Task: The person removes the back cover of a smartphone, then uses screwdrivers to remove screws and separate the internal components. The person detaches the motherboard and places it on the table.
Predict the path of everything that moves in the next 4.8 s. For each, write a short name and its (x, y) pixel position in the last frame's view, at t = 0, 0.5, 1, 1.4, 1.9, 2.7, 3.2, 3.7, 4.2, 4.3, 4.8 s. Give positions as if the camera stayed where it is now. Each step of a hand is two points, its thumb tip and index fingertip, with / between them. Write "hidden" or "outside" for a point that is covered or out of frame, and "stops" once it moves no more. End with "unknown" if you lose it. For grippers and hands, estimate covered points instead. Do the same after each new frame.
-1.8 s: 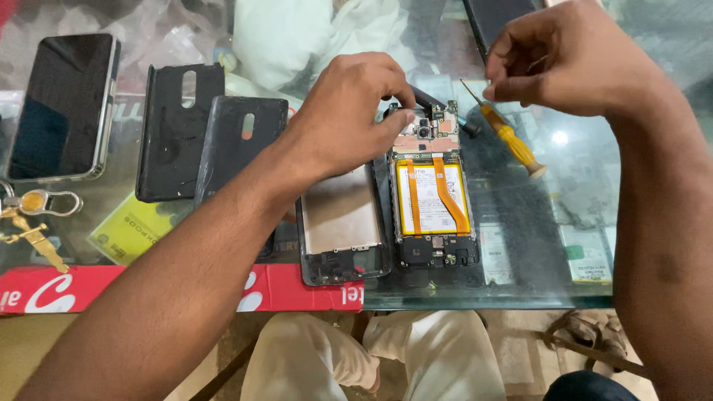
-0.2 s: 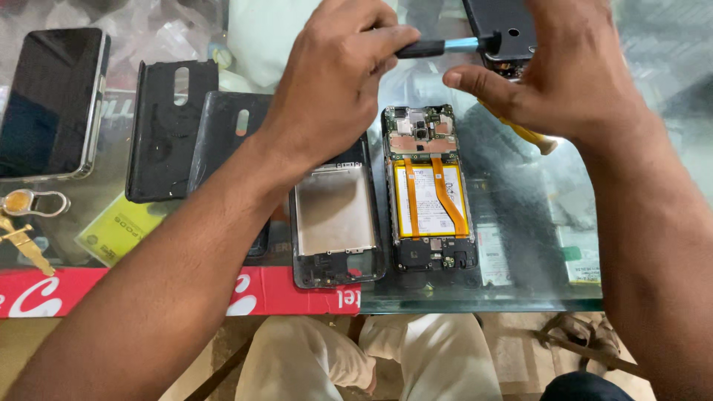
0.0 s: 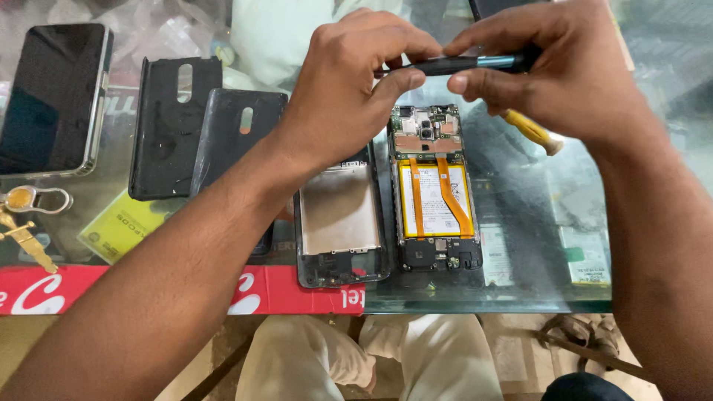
black and teal screwdriver: (457, 66) (532, 52) (511, 122) (507, 123) (502, 114) (519, 111) (505, 119) (503, 107) (540, 91) (557, 83) (531, 105)
left hand: (419, 75)/(431, 47) (414, 138)/(438, 126) (407, 141)/(433, 128) (412, 146)/(432, 131) (412, 146)/(432, 130) (412, 147)/(432, 130) (408, 144)/(430, 130) (414, 147)/(430, 128) (410, 145)/(430, 127) stops
right hand: (465, 86)/(472, 58) (546, 42)/(546, 59) (478, 142)/(480, 131) (476, 145)/(473, 129) (476, 141)/(468, 123) (483, 135)/(483, 118) (476, 141)/(470, 126) (471, 131)/(469, 120) (497, 114)/(496, 105) (510, 111)/(511, 103) (493, 129)/(497, 120)

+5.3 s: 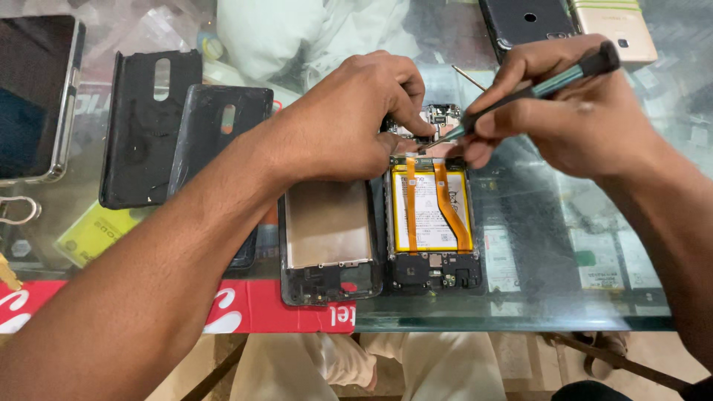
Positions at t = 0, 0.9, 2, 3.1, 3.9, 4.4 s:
black and teal screwdriver: (524, 97) (531, 102) (548, 104) (511, 182) (490, 224) (593, 118)
right hand: (488, 122)/(487, 119) (488, 125)/(490, 127) (478, 150)/(478, 144) (456, 196)/(461, 170) (467, 213)/(472, 190) (505, 127)/(519, 113)

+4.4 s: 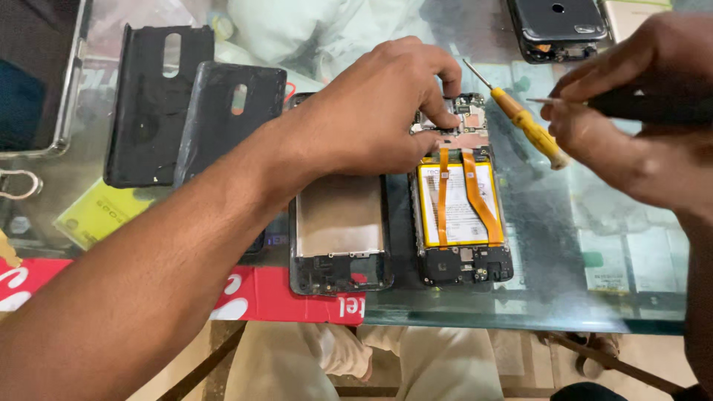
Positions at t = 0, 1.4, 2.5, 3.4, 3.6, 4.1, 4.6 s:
black and teal screwdriver: (646, 107) (551, 103) (557, 106) (592, 88) (596, 84) (592, 78) (632, 62)
green motherboard with copper shields: (453, 130) (453, 130) (451, 132) (462, 126) (461, 124) (469, 105) (464, 108)
open phone body with yellow-edged battery: (458, 193) (458, 193) (457, 198) (462, 200) (462, 197) (471, 183) (463, 187)
small dual-lens camera module: hidden (455, 126) (452, 127) (465, 118) (463, 118) (468, 101) (460, 104)
yellow screwdriver: (521, 119) (521, 119) (521, 119) (540, 139) (525, 153) (525, 158) (544, 142)
left hand: (432, 139)/(445, 125) (428, 136)/(449, 81) (414, 151)/(431, 109) (421, 145)/(438, 112) (439, 146)/(459, 93) (461, 134)/(476, 78) (465, 124)/(459, 96)
right hand: (545, 116)/(562, 100) (495, 125)/(485, 91) (504, 140)/(494, 88) (504, 116)/(519, 85) (507, 105)/(524, 77) (510, 83)/(528, 56) (551, 60)/(522, 53)

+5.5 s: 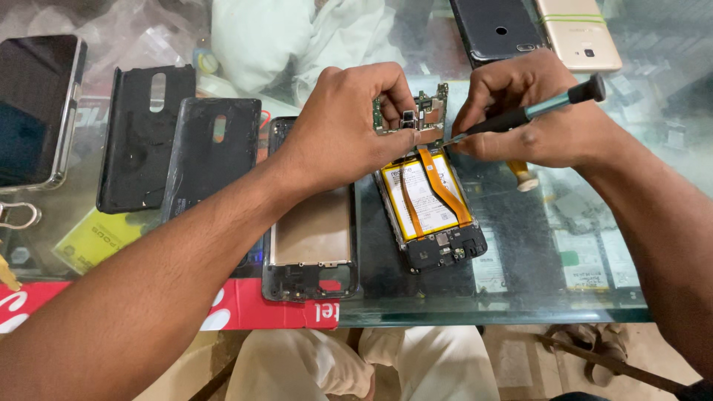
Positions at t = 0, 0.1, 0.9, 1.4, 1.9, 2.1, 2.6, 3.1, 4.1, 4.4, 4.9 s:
black and teal screwdriver: (519, 116) (518, 115) (549, 64) (550, 69) (550, 74) (547, 76) (546, 81) (540, 78) (527, 90) (529, 89) (533, 87)
green motherboard with copper shields: (416, 123) (415, 123) (408, 98) (419, 113) (417, 110) (416, 110) (416, 111) (415, 121) (412, 129) stops
small dual-lens camera module: (408, 119) (407, 120) (402, 92) (416, 105) (414, 103) (414, 103) (412, 103) (414, 112) (410, 121) (411, 126) (413, 119)
left hand: (414, 132)/(400, 117) (416, 132)/(399, 117) (410, 110)/(400, 92) (407, 122)/(414, 88) (407, 121)/(410, 77) (407, 121)/(408, 72) (408, 123)/(410, 81) (406, 134)/(409, 78) (405, 141)/(407, 90) (401, 125)/(409, 83) (398, 131)/(409, 89)
right hand: (469, 143)/(472, 135) (467, 144)/(470, 134) (501, 41)/(482, 66) (463, 98)/(485, 79) (461, 95)/(482, 81) (461, 97)/(482, 82) (460, 103)/(479, 81) (458, 106)/(475, 85) (453, 116)/(465, 93) stops

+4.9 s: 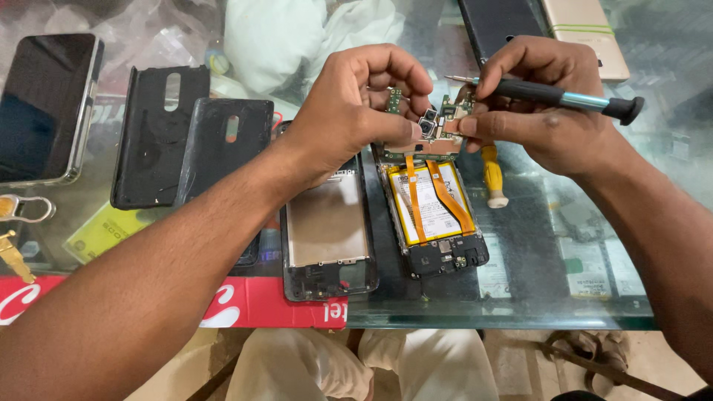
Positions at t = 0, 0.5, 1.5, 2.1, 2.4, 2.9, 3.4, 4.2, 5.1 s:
black and teal screwdriver: (547, 95) (538, 99) (551, 114) (533, 116) (531, 117) (542, 104) (536, 117) stops
left hand: (413, 134)/(424, 94) (403, 127)/(421, 90) (417, 147)/(429, 100) stops
right hand: (468, 119)/(484, 96) (464, 123)/(479, 101) (476, 123)/(481, 113) (464, 122)/(471, 117) (462, 126)/(470, 119) (465, 127)/(475, 123) (470, 128)/(474, 122) (466, 128)/(470, 120) (465, 129)/(472, 126)

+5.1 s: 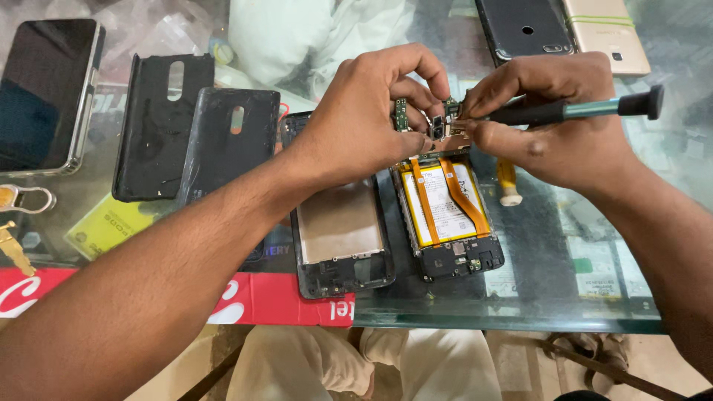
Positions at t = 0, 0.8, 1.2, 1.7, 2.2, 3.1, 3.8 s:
black and teal screwdriver: (553, 113) (552, 103) (563, 97) (589, 71) (609, 52) (576, 65) (567, 74)
green motherboard with copper shields: (437, 133) (439, 138) (439, 139) (443, 130) (459, 98) (441, 126) (427, 123)
small dual-lens camera module: (438, 127) (439, 134) (439, 152) (442, 158) (442, 159) (375, 55) hidden
left hand: (429, 139)/(438, 98) (424, 143)/(440, 102) (428, 140)/(440, 110) (426, 134)/(437, 120) (438, 149)/(449, 128) (367, 61)/(363, 52) (377, 52)/(378, 37)
right hand: (480, 122)/(488, 120) (478, 125)/(483, 120) (481, 127)/(490, 122) (492, 79)/(517, 63) (503, 71)/(535, 45) (486, 89)/(511, 67) (479, 90)/(502, 71)

